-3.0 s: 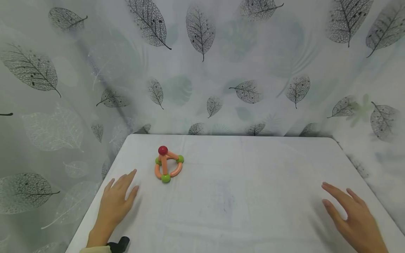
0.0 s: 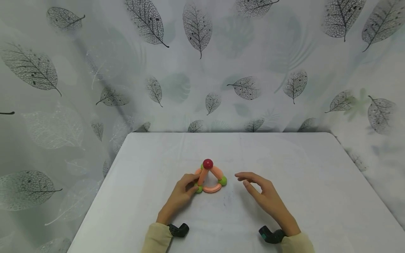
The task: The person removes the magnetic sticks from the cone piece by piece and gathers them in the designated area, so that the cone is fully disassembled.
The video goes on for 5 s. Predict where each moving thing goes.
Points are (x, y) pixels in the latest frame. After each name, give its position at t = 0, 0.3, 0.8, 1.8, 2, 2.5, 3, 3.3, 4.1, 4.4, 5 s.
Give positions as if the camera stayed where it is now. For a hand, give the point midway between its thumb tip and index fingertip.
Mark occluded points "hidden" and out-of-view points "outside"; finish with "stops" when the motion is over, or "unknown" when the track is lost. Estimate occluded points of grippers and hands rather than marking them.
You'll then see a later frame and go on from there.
red magnetic ball: (208, 164) (216, 167) (229, 173) (229, 174) (229, 173) (229, 174) (229, 174) (229, 175) (228, 174) (228, 174) (240, 166)
straight peach magnetic stick: (216, 172) (224, 176) (237, 186) stops
straight peach magnetic stick: (202, 177) (210, 180) (221, 184) stops
peach ring with green balls: (210, 181) (217, 185) (229, 190) stops
left hand: (201, 182) (208, 185) (220, 188) stops
right hand: (241, 178) (239, 173) (232, 172) (229, 175) (229, 176) (230, 175) (230, 176) (230, 178) (229, 176) (228, 175) (240, 167)

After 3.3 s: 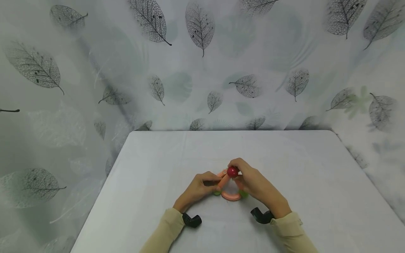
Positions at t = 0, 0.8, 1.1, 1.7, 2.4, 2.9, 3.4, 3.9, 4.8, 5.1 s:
red magnetic ball: (233, 171) (232, 171) (231, 171) (243, 162) (249, 164) (249, 166) stops
right hand: (233, 175) (232, 173) (231, 172) (243, 164) (249, 165) (249, 167) (249, 168) (250, 165) (240, 182) (241, 183)

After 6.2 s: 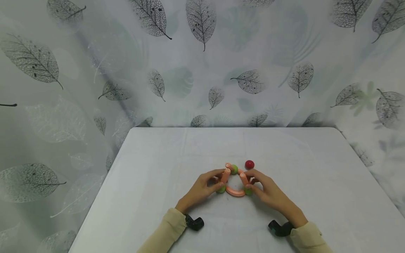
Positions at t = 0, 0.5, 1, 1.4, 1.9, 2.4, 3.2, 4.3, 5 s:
straight peach magnetic stick: (245, 181) (245, 182) (246, 181) (246, 179) (247, 180) (251, 180) (261, 185) (271, 193) (270, 196)
left hand: (227, 179) (229, 186) (228, 189) (229, 191) (231, 189) (227, 184) (245, 198) (258, 192) (255, 191)
right hand: (245, 182) (246, 182) (246, 181) (246, 182) (247, 182) (251, 182) (259, 186) (271, 194) (272, 197)

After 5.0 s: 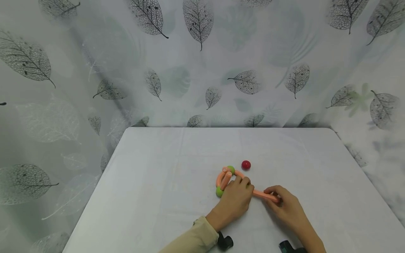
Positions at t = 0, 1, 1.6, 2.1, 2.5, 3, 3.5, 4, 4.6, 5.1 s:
straight peach magnetic stick: (266, 196) (264, 198) (264, 199) (265, 188) (265, 179) (265, 174) (265, 171) stops
straight peach magnetic stick: (226, 180) (226, 180) (226, 180) (221, 179) (216, 176) (214, 174) (212, 172) stops
peach ring with green balls: (232, 184) (231, 184) (230, 184) (228, 184) (225, 184) (223, 183) stops
left hand: (251, 191) (250, 192) (249, 191) (247, 192) (243, 196) (238, 199) (233, 200) (226, 193) (210, 175) (212, 175)
right hand: (268, 197) (264, 197) (264, 199) (267, 188) (266, 179) (266, 173) (265, 171) (266, 168) (247, 170) (230, 170)

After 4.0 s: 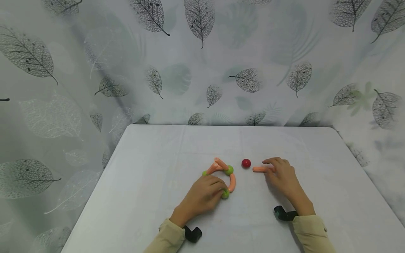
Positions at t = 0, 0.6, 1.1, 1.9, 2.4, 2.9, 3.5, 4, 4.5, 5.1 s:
straight peach magnetic stick: (211, 169) (211, 169) (211, 169) (218, 174) (219, 175) (221, 177) (221, 178) (221, 178) (223, 178) (245, 167)
left hand: (226, 191) (210, 173) (212, 172) (214, 175) (213, 175) (214, 178) stops
right hand: (266, 166) (247, 168) (230, 168) (225, 175) (227, 178) (225, 179) (221, 178) (221, 181) (227, 180) (248, 167)

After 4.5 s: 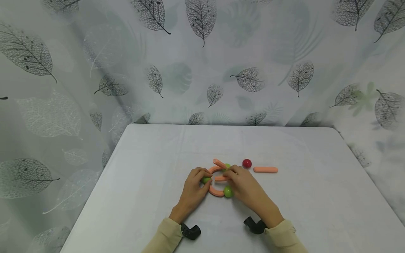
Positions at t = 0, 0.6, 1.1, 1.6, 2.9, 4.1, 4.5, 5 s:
straight peach magnetic stick: (224, 179) (246, 167) (262, 160) (267, 160) (271, 160) stops
left hand: (213, 179) (213, 178) (213, 178) (213, 178) (213, 179) (220, 172) (224, 171) (223, 172)
right hand: (227, 180) (249, 167) (264, 160) (272, 159) (276, 160) (237, 165) (226, 171) (223, 173)

